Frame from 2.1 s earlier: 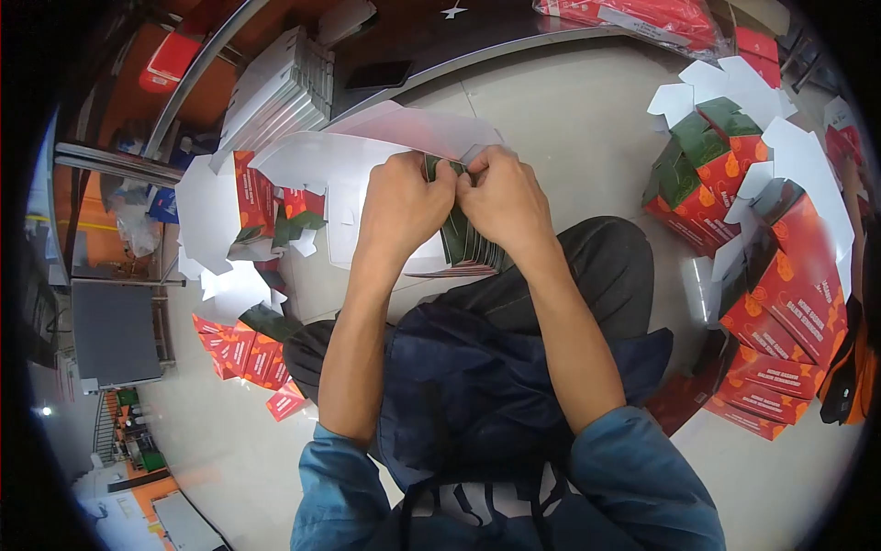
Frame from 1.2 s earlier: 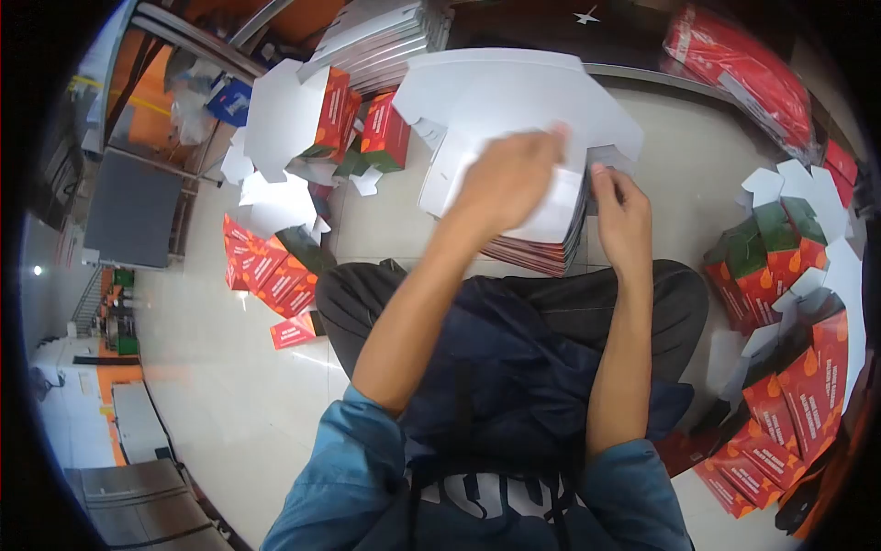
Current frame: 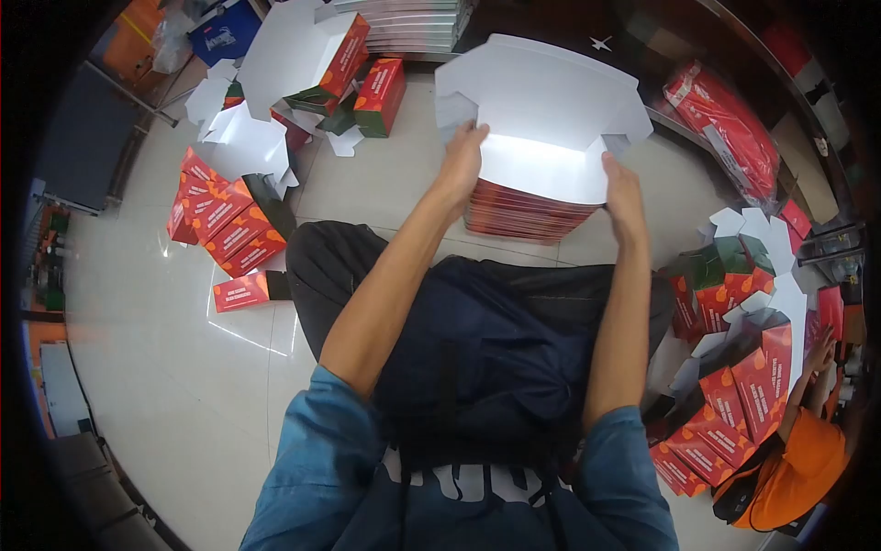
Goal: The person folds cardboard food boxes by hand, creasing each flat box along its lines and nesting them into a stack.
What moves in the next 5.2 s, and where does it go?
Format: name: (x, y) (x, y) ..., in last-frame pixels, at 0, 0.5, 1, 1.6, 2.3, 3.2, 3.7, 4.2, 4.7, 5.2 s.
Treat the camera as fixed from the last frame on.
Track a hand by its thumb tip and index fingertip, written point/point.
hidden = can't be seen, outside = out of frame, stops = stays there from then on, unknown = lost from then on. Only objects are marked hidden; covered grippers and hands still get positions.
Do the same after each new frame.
stack of nested red and green food boxes: (537, 168) (545, 167) (500, 133) (481, 131) (482, 132) (505, 126) (509, 122) (516, 116) (548, 110) (551, 116)
left hand: (481, 122)/(477, 123) (498, 158)/(508, 138) (496, 176)/(499, 148) (487, 177)/(492, 156) (484, 178)/(490, 151) (496, 186)/(507, 157) (504, 194)/(520, 166) (508, 198)/(526, 171) (512, 197)/(530, 169) (530, 186)/(555, 147)
right hand: (613, 154)/(599, 165) (596, 171)/(595, 162) (558, 87)/(557, 62) (519, 102)/(513, 67) (516, 124)/(523, 104) (560, 143)/(566, 136) (553, 150)/(554, 139) (566, 146)/(574, 136) (606, 141)/(654, 128) (570, 143)/(593, 133)

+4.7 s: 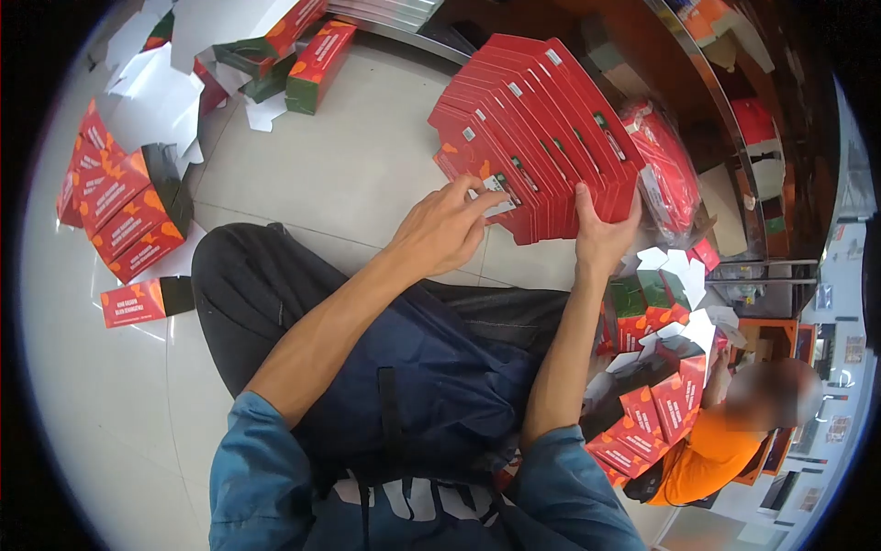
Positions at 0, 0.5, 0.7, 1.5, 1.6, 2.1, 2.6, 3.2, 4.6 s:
stack of nested red and green food boxes: (537, 138) (536, 147) (534, 147) (531, 148) (529, 148) (533, 149) (531, 147) (532, 149) (459, 149)
left hand: (477, 224)/(504, 198) (496, 214)/(539, 182) (504, 217)/(541, 186) (483, 215)/(526, 183) (480, 215)/(523, 182) (476, 214)/(517, 185) (470, 220)/(511, 195) (467, 223)/(507, 198) (268, 126)/(259, 90)
right hand: (585, 184)/(631, 182) (555, 182)/(575, 174) (552, 185)/(577, 172) (547, 189)/(579, 175) unknown

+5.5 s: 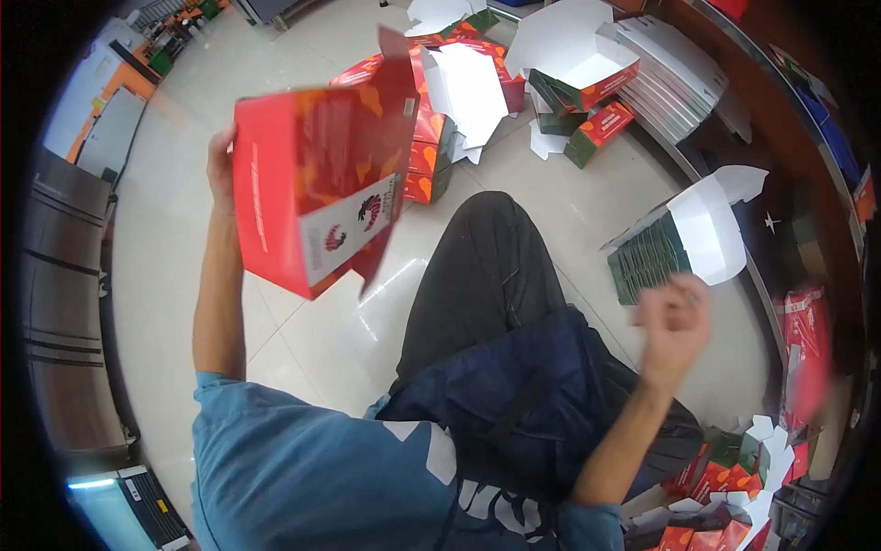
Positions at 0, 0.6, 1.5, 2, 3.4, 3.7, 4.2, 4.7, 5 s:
stack of nested red and green food boxes: (674, 245) (674, 245) (674, 245) (646, 274) (640, 283) (640, 283) (640, 283) (640, 283) (629, 283)
red and green folded food box: (324, 186) (303, 161) (799, 260) (687, 229) (674, 234) (662, 228) (640, 220) (630, 220) (631, 223)
left hand: (227, 124)/(280, 106) (230, 149)/(271, 129) (688, 354)/(710, 327) (632, 243)/(637, 207) (653, 175)/(638, 170) (642, 167)/(624, 162) (612, 150)/(598, 147) (602, 153)/(581, 145) (609, 159)/(589, 147)
right hand: (643, 294)/(671, 269) (347, 275)/(409, 136) (811, 319)/(800, 306) (730, 260)/(731, 269) (724, 243)/(722, 246) (709, 239)/(706, 245) (692, 232)/(683, 242) (683, 228)/(682, 234) (685, 239)/(690, 237)

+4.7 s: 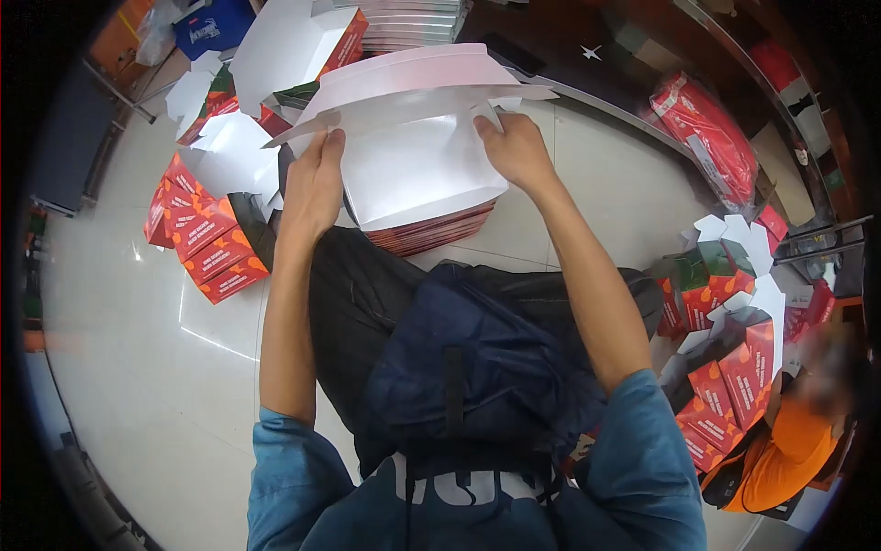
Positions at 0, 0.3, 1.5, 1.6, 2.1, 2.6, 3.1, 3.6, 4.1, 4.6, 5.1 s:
stack of nested red and green food boxes: (429, 227) (429, 226) (474, 207) (461, 209) (452, 178) (467, 122) (482, 139) (482, 139) (452, 161) (431, 159) (442, 173)
red and green folded food box: (420, 158) (424, 160) (529, 151) (522, 152) (509, 116) (528, 109) (528, 109) (528, 109) hidden hidden hidden
red and green folded food box: (303, 52) (303, 52) (303, 52) (303, 52) (303, 52) (291, 63) (295, 79) outside (509, 104) (481, 101) (476, 103)
left hand: (335, 131)/(327, 133) (346, 130)/(335, 130) (426, 130)/(424, 159) (427, 129)/(428, 159) (416, 140)/(435, 145) (405, 153)/(412, 153) (244, 152)/(247, 144) (449, 149)/(445, 123) (457, 164)/(442, 137) (425, 151)/(411, 129) (425, 153)/(422, 131)
right hand: (477, 123)/(486, 128) (487, 131)/(495, 124) (572, 140)/(593, 140) (543, 123)/(579, 130) (442, 150)/(471, 151) (302, 91)/(294, 80) (343, 58)/(332, 55) unknown

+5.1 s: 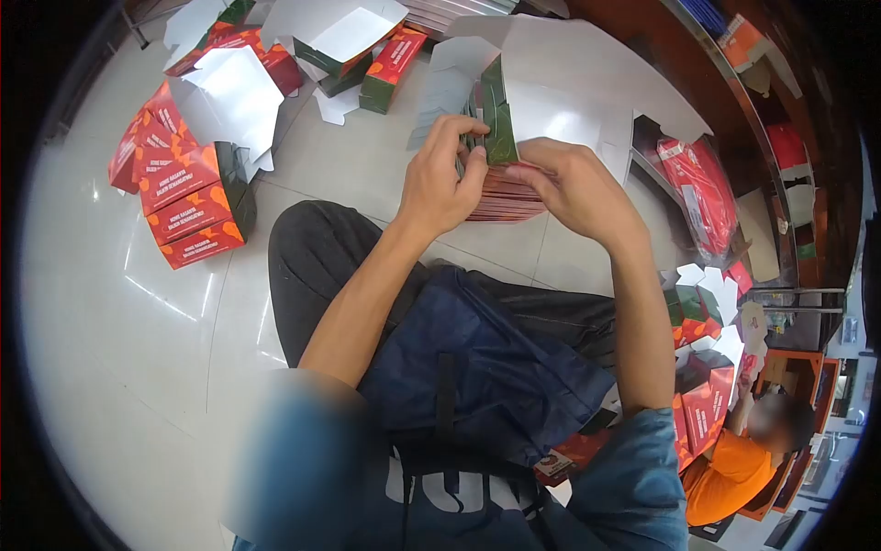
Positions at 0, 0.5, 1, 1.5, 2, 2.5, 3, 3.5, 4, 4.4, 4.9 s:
stack of nested red and green food boxes: (496, 182) (476, 195) (530, 257) (592, 243) (578, 242) (585, 267) (583, 240) (588, 231) (577, 224) (586, 227) (537, 254)
red and green folded food box: (557, 124) (553, 151) (570, 206) (578, 211) (556, 207) (563, 198) (559, 199) (559, 193) (543, 169) (553, 179) (574, 201)
left hand: (478, 153)/(482, 130) (475, 152)/(473, 132) (495, 152)/(500, 127) (498, 112)/(489, 105) (457, 99)/(455, 88) (497, 95)/(481, 97) (485, 88)/(472, 86) (472, 85)/(467, 77) (458, 70)/(442, 87) (486, 73)/(463, 83) (527, 126)/(500, 136)
right hand: (517, 179)/(516, 153) (526, 209)/(516, 203) (638, 237)/(635, 231) (622, 243)/(620, 226) (602, 242)/(610, 223) (618, 206)/(616, 200) (597, 234)/(605, 213) (598, 224)/(612, 198) (596, 211)/(597, 194) (599, 210)/(605, 196) (619, 223)/(618, 203)

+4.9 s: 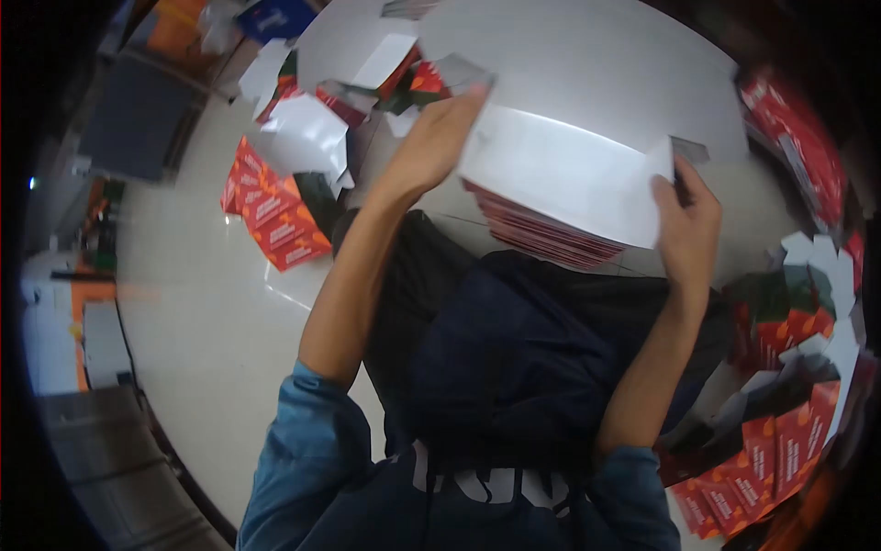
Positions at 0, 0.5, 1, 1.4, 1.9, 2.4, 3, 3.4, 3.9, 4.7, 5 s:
stack of nested red and green food boxes: (544, 227) (524, 215) (518, 184) (528, 189) (529, 185) (527, 185) (524, 183) (521, 183) (531, 191) (543, 199) (560, 201)
red and green folded food box: (571, 158) (582, 153) (552, 122) (553, 118) (576, 131) (582, 140) (579, 141) (577, 142) (584, 161) (598, 165) (611, 153)
left hand: (486, 95)/(491, 114) (493, 152)/(511, 123) (510, 184)/(501, 145) (533, 186)/(516, 143) (527, 182)/(528, 149) (522, 180)/(531, 152) (523, 177)/(526, 148) (526, 180)/(515, 140) (533, 155)/(524, 129) (542, 137)/(544, 127) (533, 142)/(541, 133)
right hand: (656, 177)/(658, 153) (518, 193)/(539, 149) (533, 189)/(523, 167) (551, 191)/(533, 159) (572, 214)/(534, 171) (567, 222)/(538, 175) (563, 223)/(539, 182) (562, 221)/(543, 182) (524, 119)/(577, 124) (548, 128)/(581, 144) (551, 143)/(582, 157)

